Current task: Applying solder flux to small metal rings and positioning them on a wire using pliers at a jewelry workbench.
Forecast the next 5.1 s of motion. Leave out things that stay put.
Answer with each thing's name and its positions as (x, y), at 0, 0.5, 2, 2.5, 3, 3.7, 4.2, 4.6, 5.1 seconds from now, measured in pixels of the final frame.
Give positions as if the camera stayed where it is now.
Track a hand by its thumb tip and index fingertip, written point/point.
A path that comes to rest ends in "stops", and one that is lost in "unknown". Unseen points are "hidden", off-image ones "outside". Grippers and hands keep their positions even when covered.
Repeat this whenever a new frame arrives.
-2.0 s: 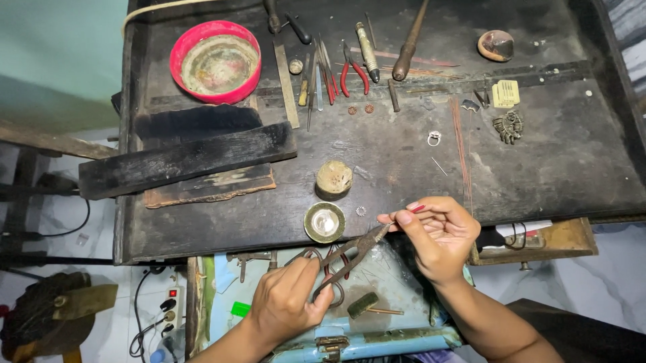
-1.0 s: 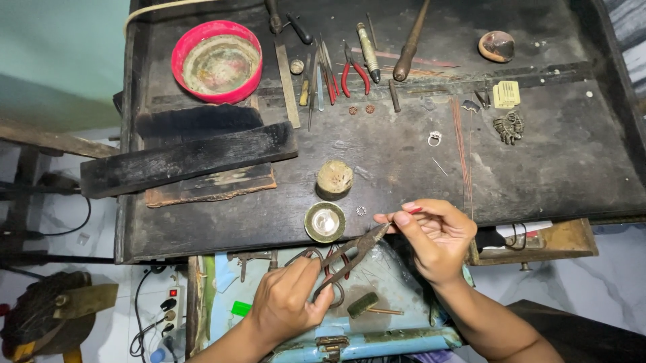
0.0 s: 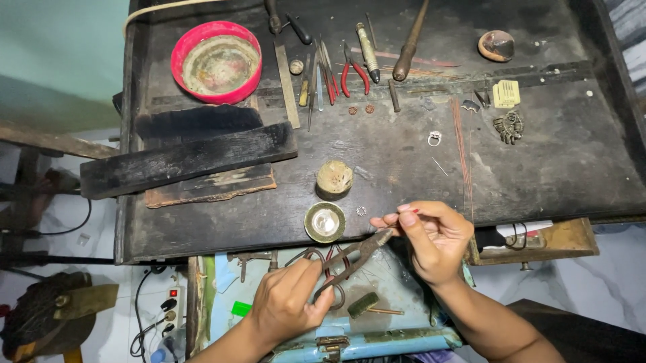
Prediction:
thin red-tipped wire: (401, 218) (415, 213) (407, 216) (407, 216) (407, 216) (410, 214) (407, 216) stops
right hand: (404, 216)/(403, 212) (425, 206)/(418, 200) (415, 209)/(413, 204) (415, 209)/(411, 205) (415, 210)/(410, 204) (420, 206)/(413, 201) (413, 211)/(412, 205) (412, 209)/(410, 202) (410, 210)/(406, 202)

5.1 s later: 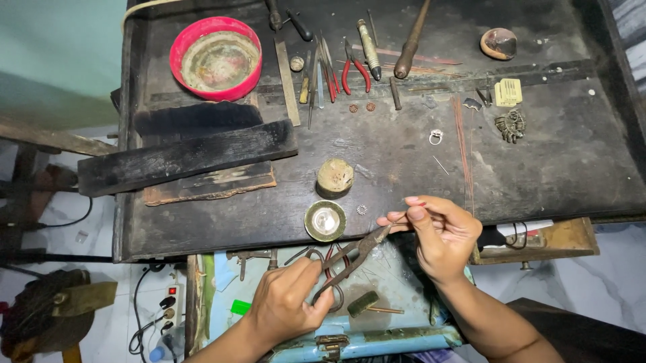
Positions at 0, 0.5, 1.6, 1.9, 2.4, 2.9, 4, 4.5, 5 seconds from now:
thin red-tipped wire: (406, 215) (405, 214) (398, 217) (406, 212) (411, 211) (411, 212) (409, 213) (409, 214) (420, 207)
right hand: (412, 209)/(407, 202) (411, 208)/(405, 201) (402, 213)/(397, 205) (412, 207)/(406, 198) (417, 203)/(418, 202) (413, 204)/(416, 206) (414, 205)/(420, 209) (412, 206)/(419, 210) (425, 196)/(429, 200)

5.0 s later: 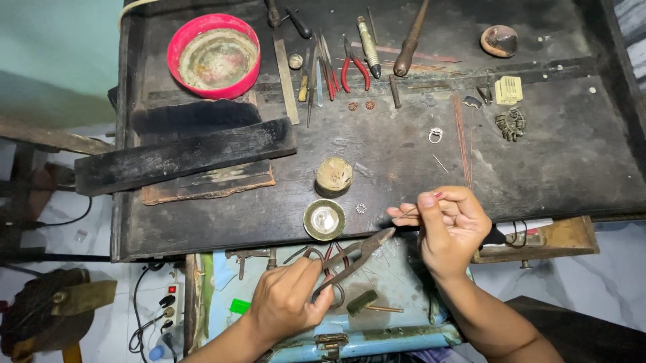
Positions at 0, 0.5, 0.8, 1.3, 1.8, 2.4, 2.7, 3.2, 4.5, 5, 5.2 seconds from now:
rusty metal shears: (348, 259) (355, 272) (347, 262) (350, 268) (362, 273) (346, 258) (322, 277) stops
thin red-tipped wire: (420, 206) (429, 197) (429, 193) (427, 192) (418, 197) (416, 194) (399, 192) (378, 201) (355, 228) stops
small dark green block: (361, 302) (361, 302) (361, 302) (361, 302) (361, 302) (361, 302) (361, 302) (371, 306) (338, 249) (331, 250) (326, 251)
left hand: (328, 281)/(317, 276) (331, 297)/(318, 289) (329, 290)/(311, 289) (334, 293)/(314, 295) (336, 298)/(320, 295) (330, 278)/(322, 265) (360, 300)/(349, 288) (364, 317)/(361, 303) (325, 263)/(327, 247) (319, 264)/(322, 247) (311, 262)/(308, 248)
right hand: (425, 195)/(429, 199) (440, 187)/(438, 185) (443, 185)/(440, 179) (435, 184)/(447, 162) (421, 191)/(430, 178) (412, 198)/(435, 170) (392, 201)/(413, 171) (377, 206)/(383, 179) (355, 237)/(347, 232) (361, 234)/(358, 233) (357, 237)/(358, 239)

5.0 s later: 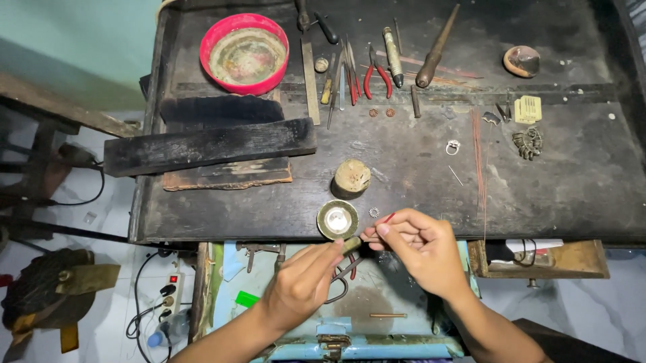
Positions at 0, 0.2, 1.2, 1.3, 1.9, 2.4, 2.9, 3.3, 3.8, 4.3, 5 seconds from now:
thin red-tipped wire: (378, 227) (375, 230) (395, 222) (393, 225) (359, 245) (357, 249) (362, 260) (363, 262) (361, 259) (362, 255) (366, 254)
small dark green block: (349, 245) (344, 244) (366, 263) (369, 280) (364, 311) stops
left hand: (334, 258)/(340, 241) (327, 255)/(327, 240) (355, 276)/(359, 262) (363, 292)/(369, 276) (349, 248)/(362, 227) (334, 247)/(340, 247) (343, 263)/(345, 260) (344, 263)/(348, 263) (346, 260)/(346, 256) stops
right hand: (379, 233)/(375, 231) (374, 236)/(374, 237) (394, 225)/(395, 228) (393, 228)/(392, 229) (366, 255)/(350, 252) (371, 258)/(372, 248) (378, 260)/(377, 260) (380, 261)/(379, 262) (380, 258)/(377, 258) (385, 253)/(382, 253) (385, 251)/(384, 254)

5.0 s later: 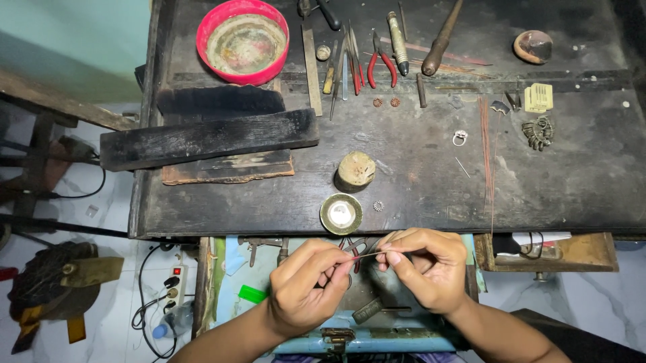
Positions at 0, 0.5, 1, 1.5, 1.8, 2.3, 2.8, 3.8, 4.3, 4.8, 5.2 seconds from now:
right hand: (388, 251)/(387, 254) (386, 248)/(383, 252) (382, 246)/(380, 250) (383, 245)/(382, 248) (382, 243)/(382, 245) (381, 242)/(381, 244) (378, 240)/(375, 242) (381, 243)/(382, 246) (380, 243)/(377, 243) (381, 243)/(376, 247) (382, 245)/(382, 250)

